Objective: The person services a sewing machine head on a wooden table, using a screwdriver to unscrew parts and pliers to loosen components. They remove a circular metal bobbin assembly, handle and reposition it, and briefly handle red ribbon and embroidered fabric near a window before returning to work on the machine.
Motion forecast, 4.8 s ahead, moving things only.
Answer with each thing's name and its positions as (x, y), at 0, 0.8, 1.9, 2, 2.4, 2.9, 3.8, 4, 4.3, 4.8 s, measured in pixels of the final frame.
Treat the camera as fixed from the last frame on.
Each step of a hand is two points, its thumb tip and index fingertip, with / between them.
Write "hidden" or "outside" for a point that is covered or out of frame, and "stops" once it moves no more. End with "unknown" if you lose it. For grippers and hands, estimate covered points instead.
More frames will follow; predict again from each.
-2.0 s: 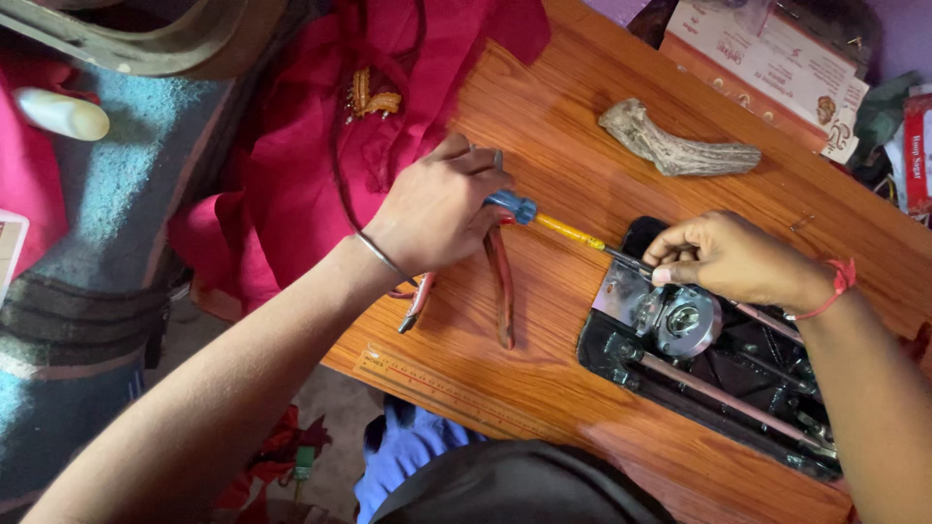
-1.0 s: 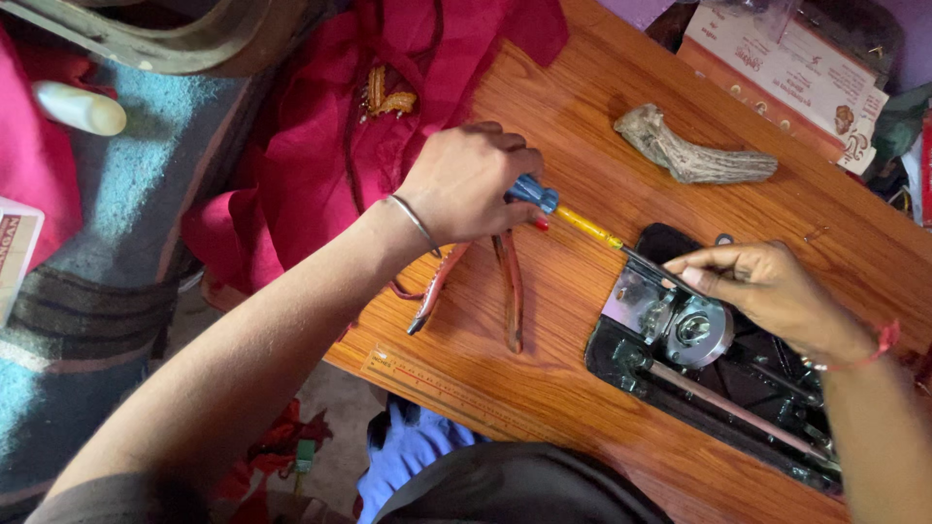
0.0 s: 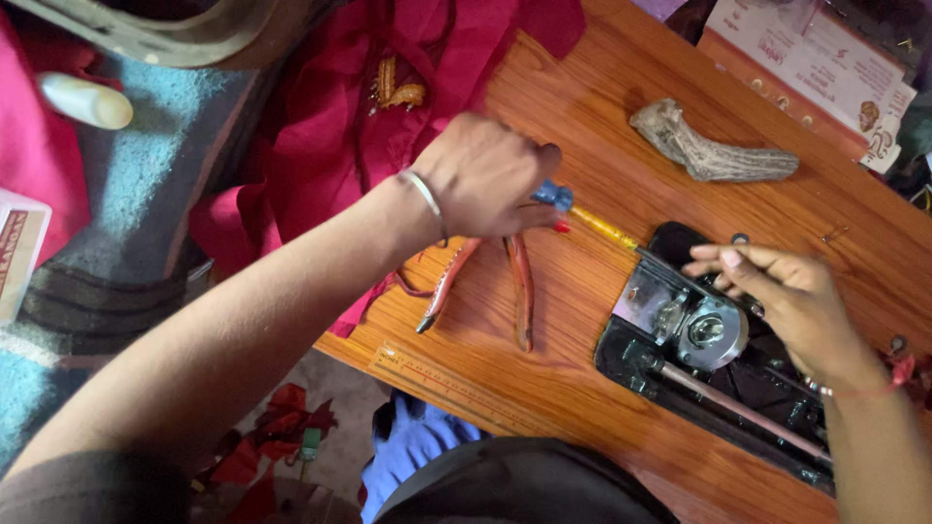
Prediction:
blue and yellow screwdriver: (594, 221) (587, 227) (600, 235) (601, 236) (605, 231) (603, 233) (600, 232) (575, 259) (576, 262) (572, 274)
left hand: (542, 221)/(507, 179) (556, 229)/(534, 188) (572, 223)/(523, 194) (572, 223)/(522, 192) (579, 223)/(540, 179) (573, 233)/(542, 192) (573, 232)/(547, 190) (511, 259)/(527, 224) (528, 261)/(532, 242) (527, 281)/(525, 261)
right hand: (725, 259)/(700, 253) (582, 223)/(583, 263) (664, 240)/(636, 235) (705, 242)/(680, 237) (754, 290)/(725, 292) (749, 318)/(726, 312) (751, 321)/(723, 309) stops

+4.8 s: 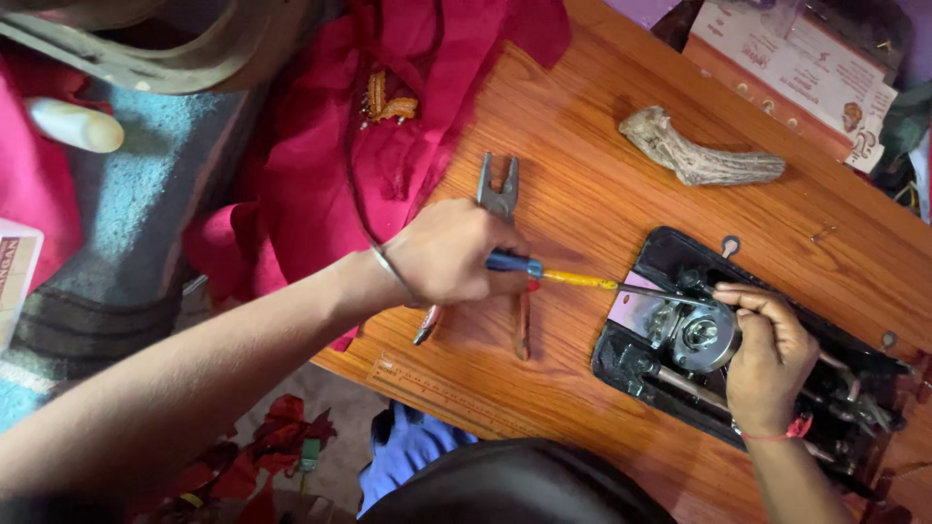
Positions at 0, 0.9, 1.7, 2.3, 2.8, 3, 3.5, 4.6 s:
blue and yellow screwdriver: (571, 278) (592, 245) (596, 250) (593, 242) (590, 247) (582, 258) (597, 247) (565, 307)
left hand: (525, 287)/(523, 265) (561, 216)/(517, 226) (562, 217)/(511, 233) (568, 209)/(527, 221) (565, 214)/(511, 234) (558, 228)/(502, 248) (566, 217)/(515, 226) (516, 330)/(518, 295)
right hand: (750, 314)/(723, 303) (752, 312)/(725, 300) (756, 316)/(729, 302) (756, 312)/(730, 296) (757, 311)/(728, 298) (753, 311)/(726, 299) (756, 309)/(731, 297) (735, 300)/(727, 283)

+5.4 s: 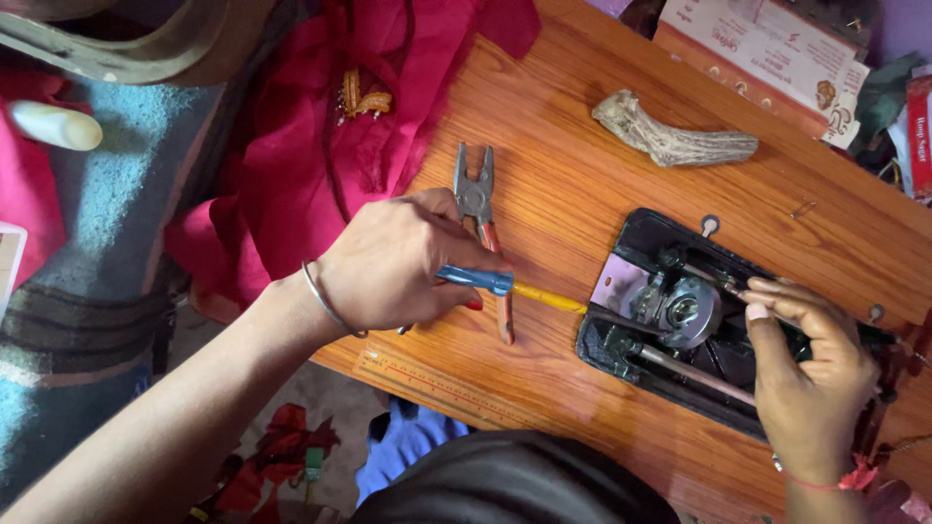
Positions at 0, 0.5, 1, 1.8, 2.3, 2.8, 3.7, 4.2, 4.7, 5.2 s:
blue and yellow screwdriver: (542, 295) (543, 293) (546, 281) (544, 264) (539, 294) (535, 274) stops
left hand: (468, 297)/(511, 270) (478, 299)/(516, 268) (482, 283)/(518, 256) (486, 246)/(507, 232) (476, 303)/(500, 271) (478, 268)/(503, 248) (482, 264)/(504, 243) stops
right hand: (759, 312)/(759, 301) (745, 279)/(746, 278) (639, 260)/(627, 237) (566, 276)/(536, 286) (560, 299)/(536, 315) (560, 285)/(536, 293) (562, 282)/(536, 288) stops

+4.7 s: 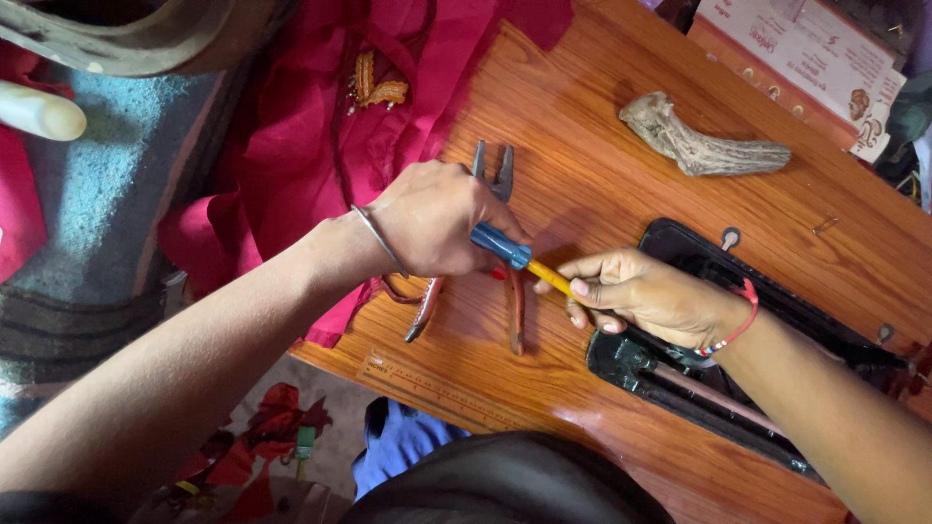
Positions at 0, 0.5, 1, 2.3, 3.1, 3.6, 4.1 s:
blue and yellow screwdriver: (550, 277) (548, 277) (558, 280) (553, 288) (571, 277) (533, 265) (581, 167)
left hand: (490, 264)/(519, 244) (490, 269)/(517, 246) (503, 259)/(531, 248) (501, 209)/(478, 222) (524, 191)/(479, 205) (470, 182)/(435, 200) (498, 174)/(464, 126)
right hand: (572, 287)/(541, 288) (572, 288)/(543, 293) (582, 291)/(552, 299) (574, 289)/(554, 312) (747, 294)/(725, 296) (744, 289)/(732, 287) (753, 275)/(756, 268)

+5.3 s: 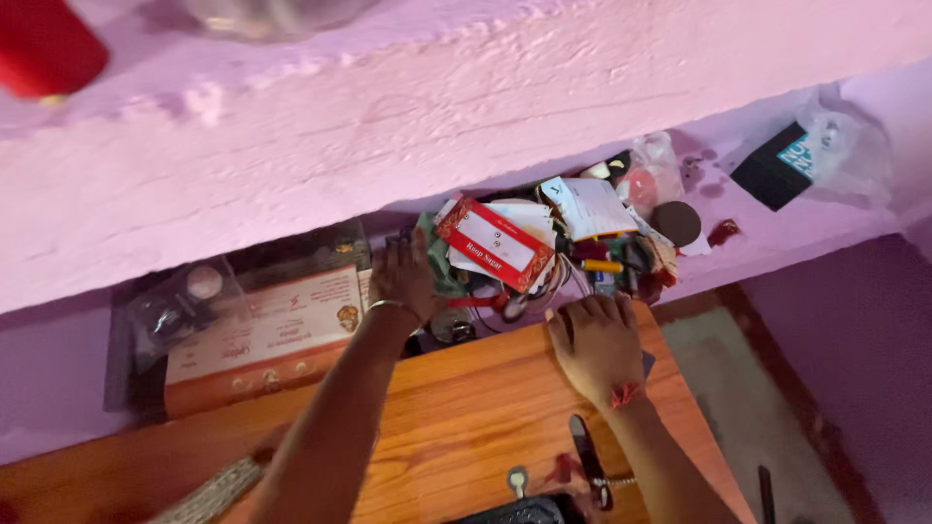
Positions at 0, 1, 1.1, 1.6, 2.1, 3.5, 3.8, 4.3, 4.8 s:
small black-handled screwdriver: hidden hidden hidden (390, 309) (274, 443) outside outside outside outside
left hand: (439, 290)/(418, 235) (443, 299)/(435, 291) (438, 285)/(434, 284) (418, 295)/(418, 313) (238, 490)/(242, 454) outside outside outside outside
right hand: (553, 317)/(565, 320) (545, 321)/(561, 323) (544, 320)/(558, 323) (537, 318)/(555, 322) (561, 334)/(591, 281) outside outside outside outside

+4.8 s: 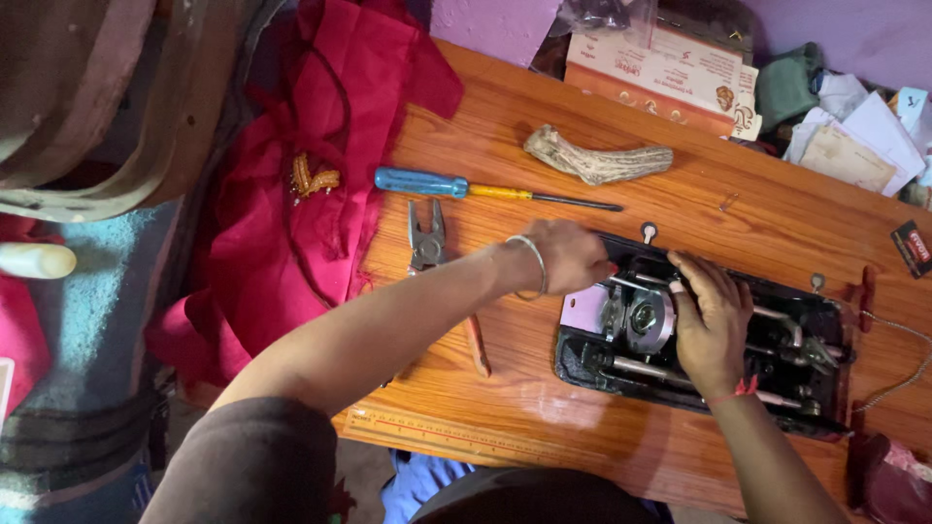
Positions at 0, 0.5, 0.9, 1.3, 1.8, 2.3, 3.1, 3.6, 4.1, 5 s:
small black-handled screwdriver: (606, 275) (606, 283) (614, 288) (612, 285) (615, 285) (608, 286) (619, 284) (609, 281) (621, 274) (579, 310)
left hand: (615, 275)/(587, 275) (610, 295)/(584, 279) (628, 296)/(593, 305) (625, 298)/(586, 304) (629, 291)/(590, 293) (621, 299)/(586, 295) (633, 292)/(596, 296) (616, 295)/(605, 268) (611, 295)/(611, 287) (632, 298)/(627, 314)
right hand: (673, 287)/(671, 257) (674, 285)/(670, 258) (673, 284)/(672, 255) (672, 281)/(668, 255) (670, 285)/(668, 258) (667, 283)/(664, 256) (673, 282)/(670, 256) (673, 284)/(674, 256) (691, 297)/(698, 276) (574, 292)/(561, 287)

